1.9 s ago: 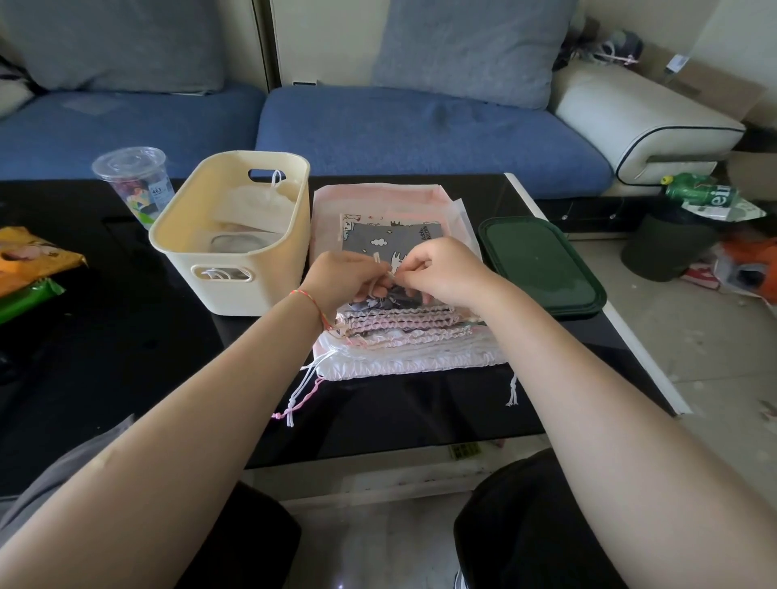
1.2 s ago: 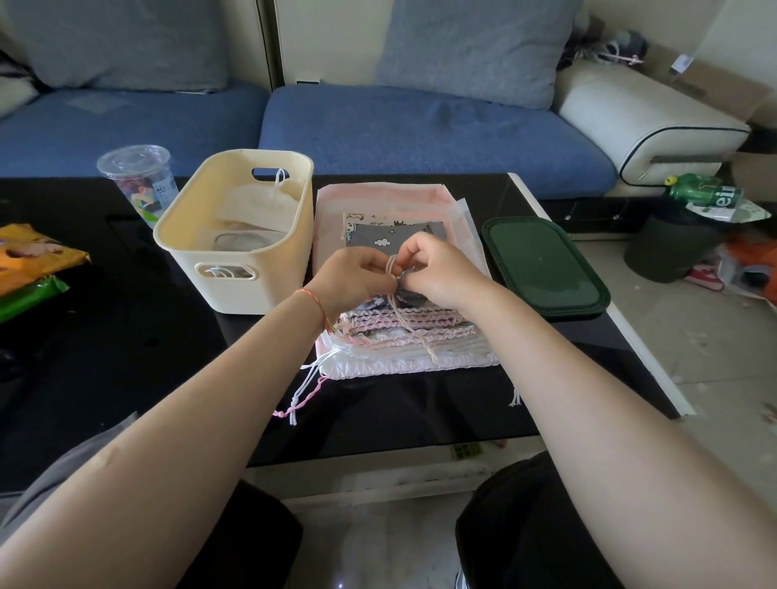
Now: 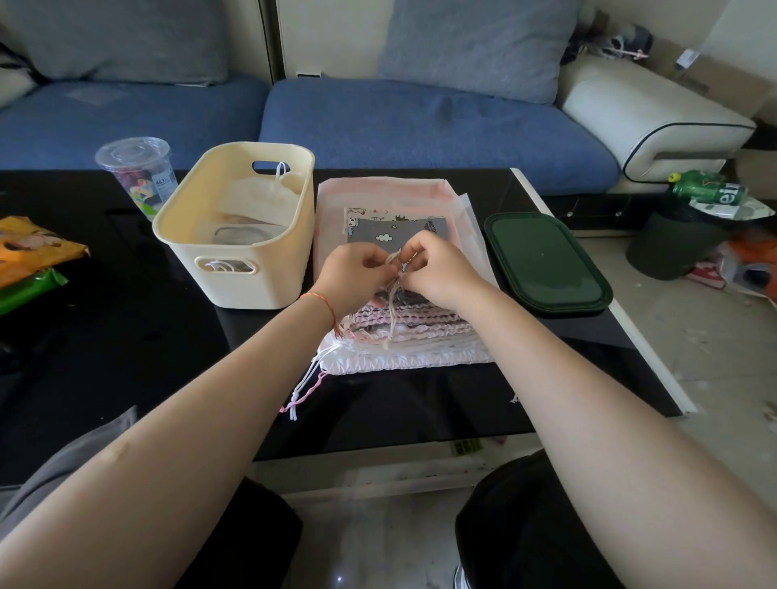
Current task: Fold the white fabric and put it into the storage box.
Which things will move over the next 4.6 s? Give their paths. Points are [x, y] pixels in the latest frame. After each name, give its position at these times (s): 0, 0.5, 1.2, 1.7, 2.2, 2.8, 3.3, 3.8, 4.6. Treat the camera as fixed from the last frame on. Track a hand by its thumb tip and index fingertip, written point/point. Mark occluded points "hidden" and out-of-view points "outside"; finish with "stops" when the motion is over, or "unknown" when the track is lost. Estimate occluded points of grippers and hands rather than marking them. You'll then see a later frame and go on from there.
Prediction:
left hand: [393, 269]/[393, 273] [389, 255]/[385, 274] [346, 266]/[344, 273] [394, 300]/[380, 301] [398, 260]/[409, 266] [407, 281]/[414, 282] [394, 266]/[399, 289] [398, 277]/[394, 297] [399, 271]/[379, 268]
right hand: [405, 278]/[403, 262] [424, 235]/[433, 261] [416, 285]/[413, 275] [420, 276]/[413, 279] [414, 276]/[415, 281] [401, 277]/[416, 290] [417, 260]/[401, 254] [406, 292]/[404, 286] [396, 282]/[398, 274]

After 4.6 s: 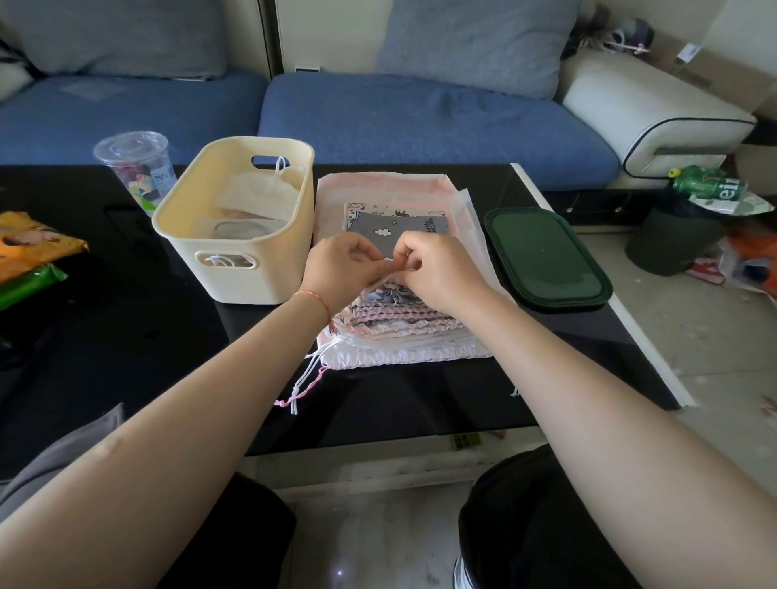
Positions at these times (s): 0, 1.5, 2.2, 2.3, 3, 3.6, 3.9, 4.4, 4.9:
gray unicorn-print drawstring bag: [395, 243] [397, 244] [396, 248] [396, 249] [392, 250] [396, 267] stops
left hand: [399, 265]/[379, 263] [403, 268]/[392, 271] [387, 280]/[377, 293] [386, 285]/[379, 301] [376, 268]/[374, 275] [372, 273]/[376, 273] [374, 280]/[368, 288] [362, 262]/[358, 247] [356, 267]/[364, 258]
right hand: [397, 277]/[399, 269] [402, 267]/[403, 272] [414, 273]/[411, 273] [418, 268]/[418, 277] [413, 244]/[414, 248] [435, 295]/[409, 272] [433, 274]/[438, 280] [433, 250]/[436, 240] [409, 260]/[412, 265]

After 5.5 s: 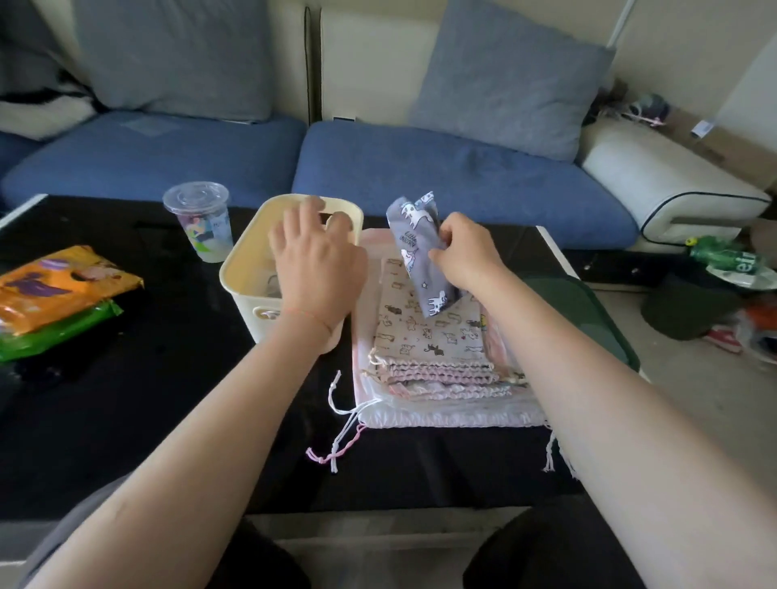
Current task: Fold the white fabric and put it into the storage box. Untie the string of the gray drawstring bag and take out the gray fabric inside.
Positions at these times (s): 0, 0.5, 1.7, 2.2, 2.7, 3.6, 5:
gray unicorn-print drawstring bag: [421, 255] [270, 175] [322, 291] [286, 279] stops
off-white cat-print drawstring bag: [427, 325] [427, 325] [427, 325] [427, 325] [436, 314] [440, 316] [446, 311]
cream plastic storage box: [282, 270] [316, 279] [291, 279] stops
left hand: [335, 246]/[327, 236] [244, 247]/[242, 230] [325, 292]/[323, 302] [395, 262]/[394, 277] [386, 330]/[370, 334] [391, 373]/[387, 361] [387, 319]/[391, 340]
right hand: [435, 244]/[440, 236] [318, 190]/[318, 188] [310, 279]/[314, 293] [431, 276]/[423, 285] [483, 349]/[482, 344] [488, 313]/[487, 339] [528, 315]/[536, 336]

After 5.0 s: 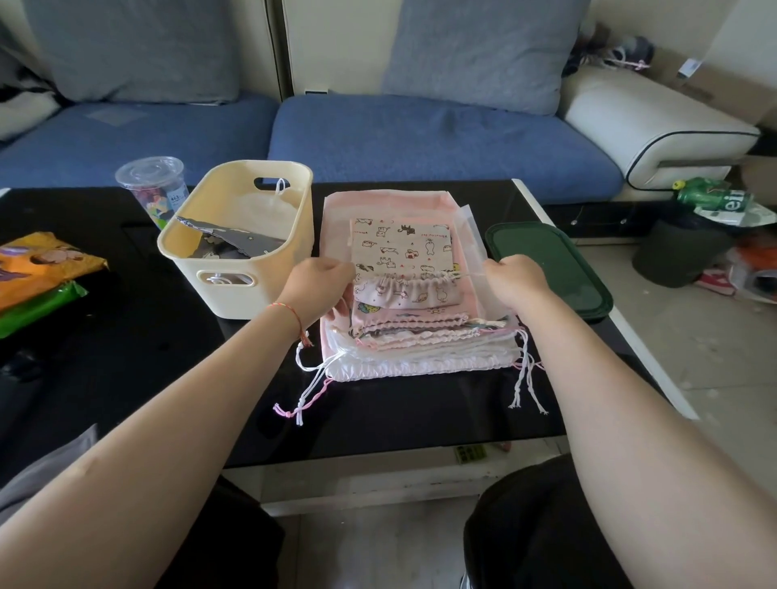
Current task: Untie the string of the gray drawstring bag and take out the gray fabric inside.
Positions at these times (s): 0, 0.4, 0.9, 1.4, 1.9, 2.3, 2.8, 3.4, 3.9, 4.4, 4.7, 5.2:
off-white cat-print drawstring bag: [403, 259] [404, 253] [409, 258] [401, 260] [387, 249] [400, 246] [405, 255] [402, 254] stops
left hand: [347, 274]/[353, 294] [323, 268]/[331, 285] [373, 238]/[370, 260] [369, 255]/[358, 285] [424, 272]/[430, 290] [397, 255]/[408, 278] [377, 234]/[398, 251] [394, 248]/[405, 263] [380, 261]/[394, 274] [335, 272]/[346, 283] [345, 274]/[341, 291] [392, 273]/[380, 280]
right hand: [494, 261]/[501, 280] [520, 262]/[510, 271] [454, 249]/[464, 254] [442, 256]/[463, 267] [402, 237]/[398, 259] [428, 273]/[407, 277] [397, 287]/[405, 283] [407, 281]/[413, 291] [428, 259]/[430, 274] [443, 264]/[457, 260] [414, 304]/[421, 291] [417, 270]/[418, 272]

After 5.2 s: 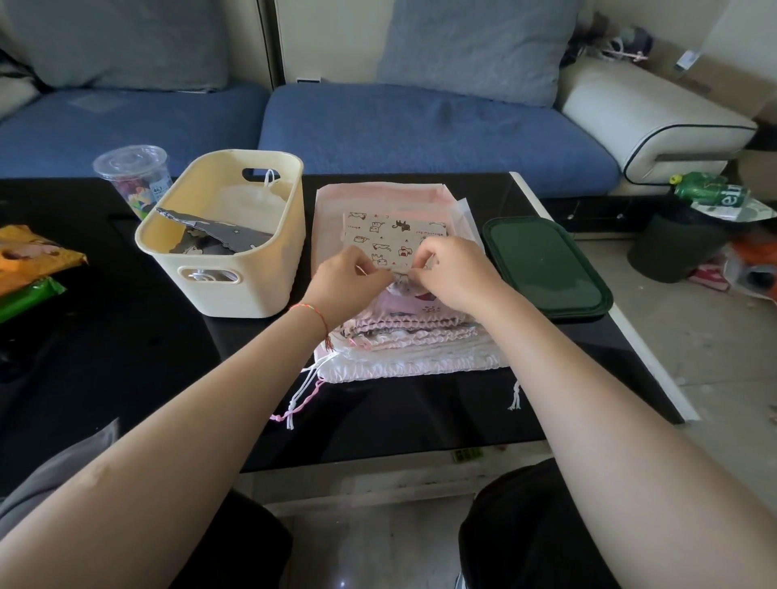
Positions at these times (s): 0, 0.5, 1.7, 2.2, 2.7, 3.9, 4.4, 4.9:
left hand: [387, 270]/[374, 277] [387, 270]/[388, 292] [413, 285]/[408, 293] [390, 271]/[393, 294] [392, 268]/[394, 280] [403, 271]/[392, 275] [390, 273]/[390, 269] [404, 273]/[396, 267]
right hand: [413, 266]/[414, 268] [413, 264]/[417, 269] [402, 263]/[402, 275] [402, 282]/[395, 272] [407, 283]/[411, 279] [404, 267]/[398, 265] [403, 272]/[400, 277] [409, 275]/[408, 279]

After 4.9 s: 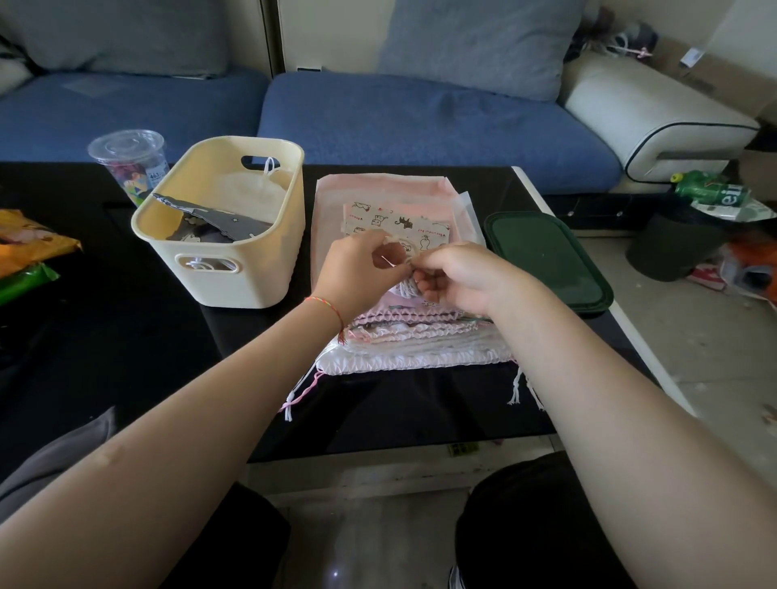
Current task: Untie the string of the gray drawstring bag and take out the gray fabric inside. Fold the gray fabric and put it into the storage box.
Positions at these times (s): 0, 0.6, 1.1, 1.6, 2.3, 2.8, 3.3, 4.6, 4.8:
off-white cat-print drawstring bag: [396, 236] [395, 239] [395, 246] [391, 245] [393, 268] [395, 267] [396, 279] [372, 190] [320, 158]
left hand: [406, 266]/[398, 260] [395, 270]/[380, 277] [378, 290]/[366, 299] [379, 276]/[376, 270] [355, 286]/[365, 286] [375, 292]/[366, 287] [355, 269]/[339, 286] [258, 193]/[241, 182] [212, 200]/[200, 195]
right hand: [410, 268]/[410, 271] [407, 276]/[402, 273] [426, 261]/[426, 264] [416, 240]/[419, 246] [432, 290]/[413, 285] [441, 295]/[417, 272] [434, 260]/[444, 272] [383, 184]/[390, 184] [345, 131]/[347, 139]

